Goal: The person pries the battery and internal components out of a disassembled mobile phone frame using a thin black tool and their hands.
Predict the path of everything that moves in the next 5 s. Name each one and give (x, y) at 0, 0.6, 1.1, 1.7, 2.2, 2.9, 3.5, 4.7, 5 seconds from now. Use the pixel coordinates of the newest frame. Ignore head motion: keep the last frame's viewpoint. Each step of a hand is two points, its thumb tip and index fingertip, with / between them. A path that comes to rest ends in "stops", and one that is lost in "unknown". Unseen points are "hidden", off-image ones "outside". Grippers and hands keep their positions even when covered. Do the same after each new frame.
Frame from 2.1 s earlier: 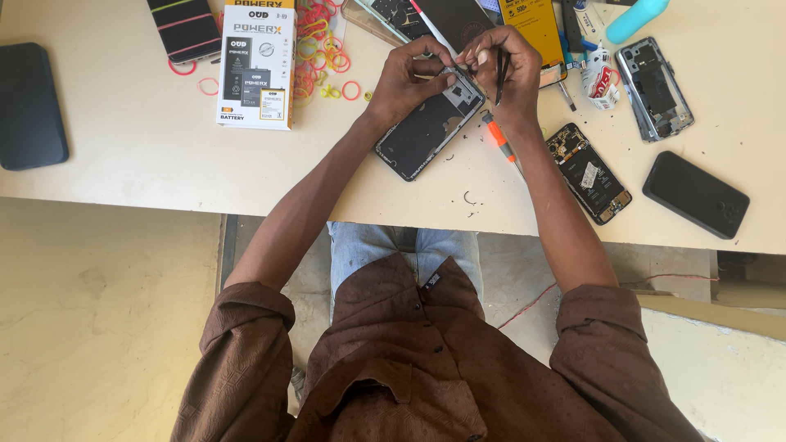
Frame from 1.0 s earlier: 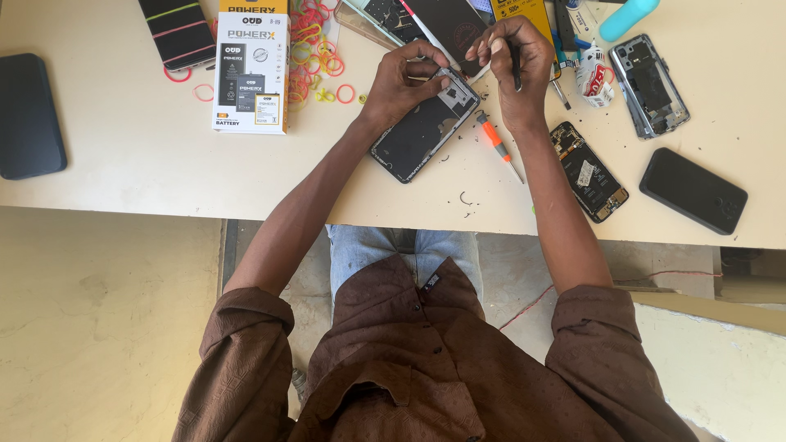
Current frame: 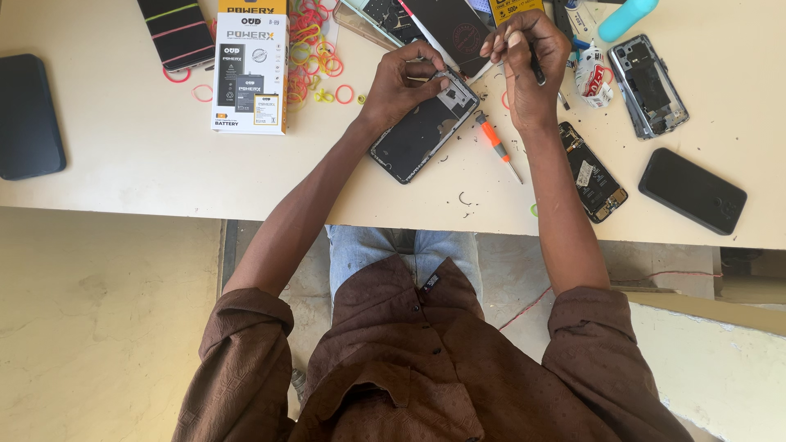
disassembled phone frame with black and silver plate: (424, 128) (424, 125) (427, 111) (425, 114) (423, 117) (424, 122) (424, 130) stops
thin black tweezers: (534, 61) (493, 70) (500, 66) (484, 82) (483, 87) (490, 87) (499, 77) (508, 70) (512, 66)
left hand: (447, 84)/(439, 71) (444, 92)/(440, 44) (441, 73)/(438, 51) (438, 72)/(437, 54) (435, 71)/(438, 60) (434, 75)/(438, 64) (436, 85)/(440, 79) (442, 89)/(445, 72) (447, 90)/(444, 65)
right hand: (510, 37)/(505, 41) (482, 34)/(494, 62) (462, 66)/(474, 55) (452, 69)/(462, 70) (449, 74)/(460, 77) (452, 78)/(466, 81) (453, 83)/(476, 81) (467, 83)/(484, 73) (480, 51)/(482, 46)

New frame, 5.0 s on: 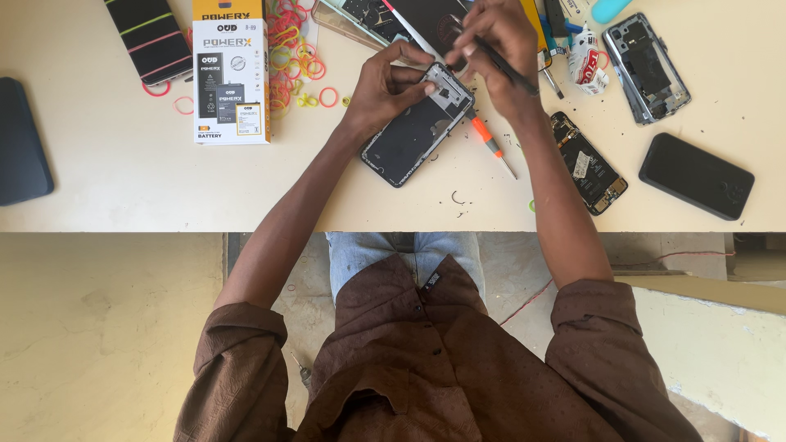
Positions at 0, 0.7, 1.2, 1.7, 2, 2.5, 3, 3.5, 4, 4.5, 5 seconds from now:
disassembled phone frame with black and silver plate: (416, 128) (407, 139) (410, 137) (408, 134) (410, 132) (411, 129) (412, 128) (417, 121) (417, 118) stops
thin black tweezers: (499, 60) (453, 125) (458, 109) (465, 102) (473, 97) (484, 94) (500, 83) (518, 63) (530, 74) (480, 85) (481, 80)
left hand: (433, 86)/(428, 60) (430, 114)/(434, 63) (427, 110)/(430, 62) (431, 107)/(427, 72) (435, 101)/(429, 81) (432, 96)/(431, 81) (432, 95)/(430, 81) (434, 108)/(437, 75) (430, 101)/(430, 57) (420, 81)/(428, 53) (421, 80)/(429, 57)
right hand: (464, 46)/(466, 41) (447, 97)/(441, 92) (437, 103)/(438, 89) (440, 93)/(442, 80) (443, 82)/(448, 74) (448, 73)/(456, 67) (457, 68)/(463, 62) (487, 43)/(483, 45) (527, 42)/(502, 28) (437, 76)/(449, 72) (440, 69)/(452, 70)

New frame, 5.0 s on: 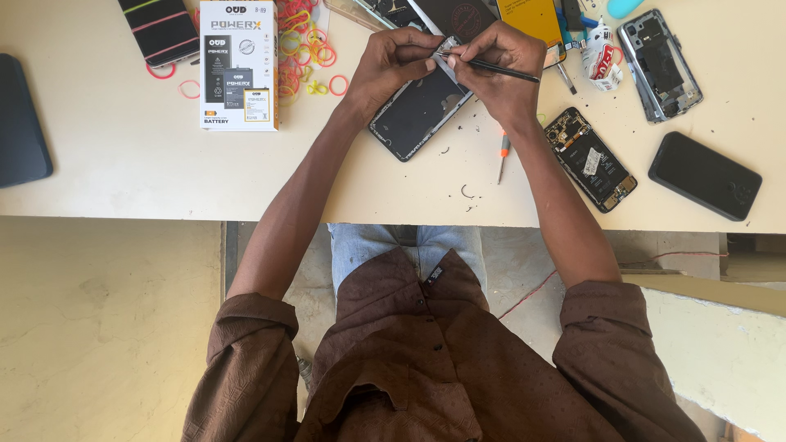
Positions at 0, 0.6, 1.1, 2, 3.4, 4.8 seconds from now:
disassembled phone frame with black and silver plate: (422, 102) (426, 112) (426, 118) (426, 118) (430, 114) (431, 108)
thin black tweezers: (494, 68) (500, 56) (501, 44) (502, 42) (522, 66) (522, 45)
left hand: (432, 67)/(440, 43) (434, 71)/(443, 58) (436, 76)/(444, 62) (440, 79)/(447, 63) (439, 76)/(435, 71) (438, 88)/(439, 45)
right hand: (452, 55)/(465, 56) (453, 57)/(470, 55) (454, 64)/(469, 55) (462, 57)/(471, 54) (505, 61)/(525, 77) (453, 69)/(458, 59)

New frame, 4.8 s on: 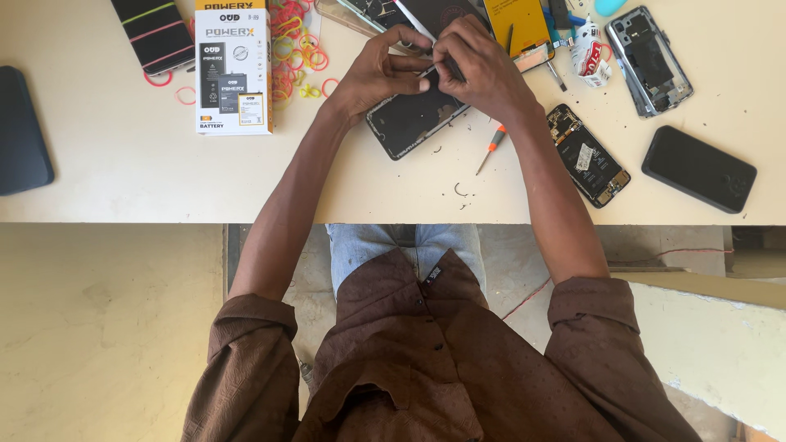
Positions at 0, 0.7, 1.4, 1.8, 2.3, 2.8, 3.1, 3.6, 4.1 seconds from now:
disassembled phone frame with black and silver plate: (421, 108) (416, 109) (416, 106) (420, 102) (416, 117) (417, 119) (416, 119) (419, 114) (422, 79)
thin black tweezers: (508, 47) (508, 47) (508, 47) (508, 47) (508, 47) (508, 47) (508, 47) (508, 47) (503, 77)
left hand: (428, 88)/(427, 46) (424, 80)/(433, 61) (423, 80)/(425, 55) (423, 81)/(426, 54) (423, 94)/(432, 46) (421, 99)/(434, 57) (419, 98)/(434, 57) (425, 92)/(431, 74) (409, 53)/(417, 43)
right hand: (442, 69)/(446, 60) (437, 64)/(446, 57) (444, 61)/(448, 55) (484, 30)/(477, 38) (436, 83)/(432, 74) (438, 81)/(440, 77) (442, 87)/(443, 79) (462, 72)/(466, 68) (501, 46)/(526, 47)

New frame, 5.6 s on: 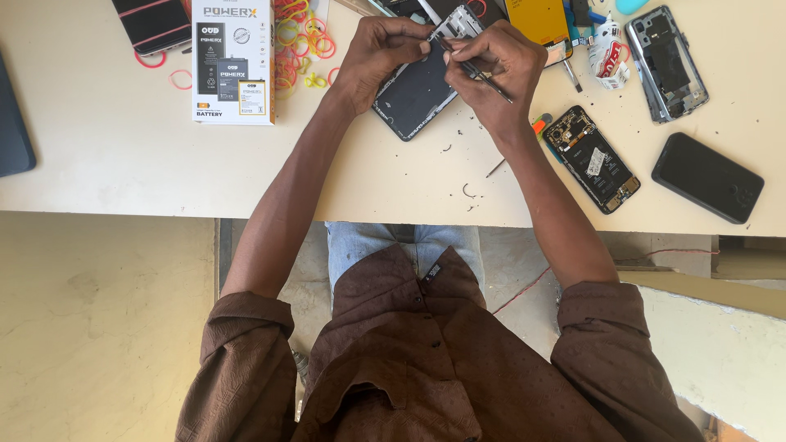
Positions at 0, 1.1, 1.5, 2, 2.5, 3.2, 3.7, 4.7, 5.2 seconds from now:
disassembled phone frame with black and silver plate: (426, 77) (427, 93) (434, 100) (433, 100) (435, 97) (435, 100) stops
thin black tweezers: (480, 75) (492, 61) (504, 47) (506, 53) (503, 56) (501, 41) stops
left hand: (427, 52)/(435, 37) (432, 59)/(438, 49) (436, 65)/(439, 56) (436, 71)/(448, 54) (431, 67)/(435, 51) (433, 68)/(430, 61) stops
right hand: (449, 53)/(459, 56) (452, 56)/(465, 56) (459, 60)/(471, 51) (459, 66)/(475, 57) (456, 60)/(474, 56) (460, 56)/(471, 50) (468, 49)/(478, 48) (466, 52)/(471, 45) (466, 46)/(474, 41)

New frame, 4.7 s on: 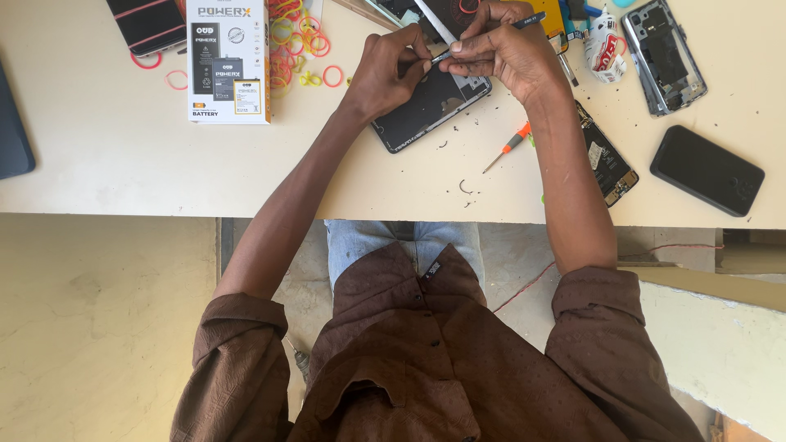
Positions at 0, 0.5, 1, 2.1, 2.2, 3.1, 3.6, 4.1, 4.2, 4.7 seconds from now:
disassembled phone frame with black and silver plate: (431, 101) (432, 101) (431, 100) (427, 89) (426, 87) (427, 76) (426, 76) (426, 80) (427, 85) (432, 100)
thin black tweezers: (491, 37) (493, 36) (494, 37) (506, 45) (499, 49) (478, 65) (477, 67) (480, 56) (485, 49) (479, 32)
left hand: (425, 63)/(420, 56) (423, 63)/(422, 51) (428, 54)/(422, 46) (425, 46)/(427, 45) (415, 53)/(426, 42) (412, 56)/(429, 24) (408, 58)/(431, 22) (416, 54)/(432, 25) (417, 58)/(438, 33) (428, 69)/(428, 60)
right hand: (460, 46)/(465, 39) (460, 40)/(467, 35) (462, 36)/(469, 34) (458, 29)/(476, 23) (457, 28)/(471, 25) (449, 50)/(458, 51) (446, 55)/(456, 58) (441, 46)/(457, 51) (445, 50)/(459, 45) (455, 43)/(475, 16)

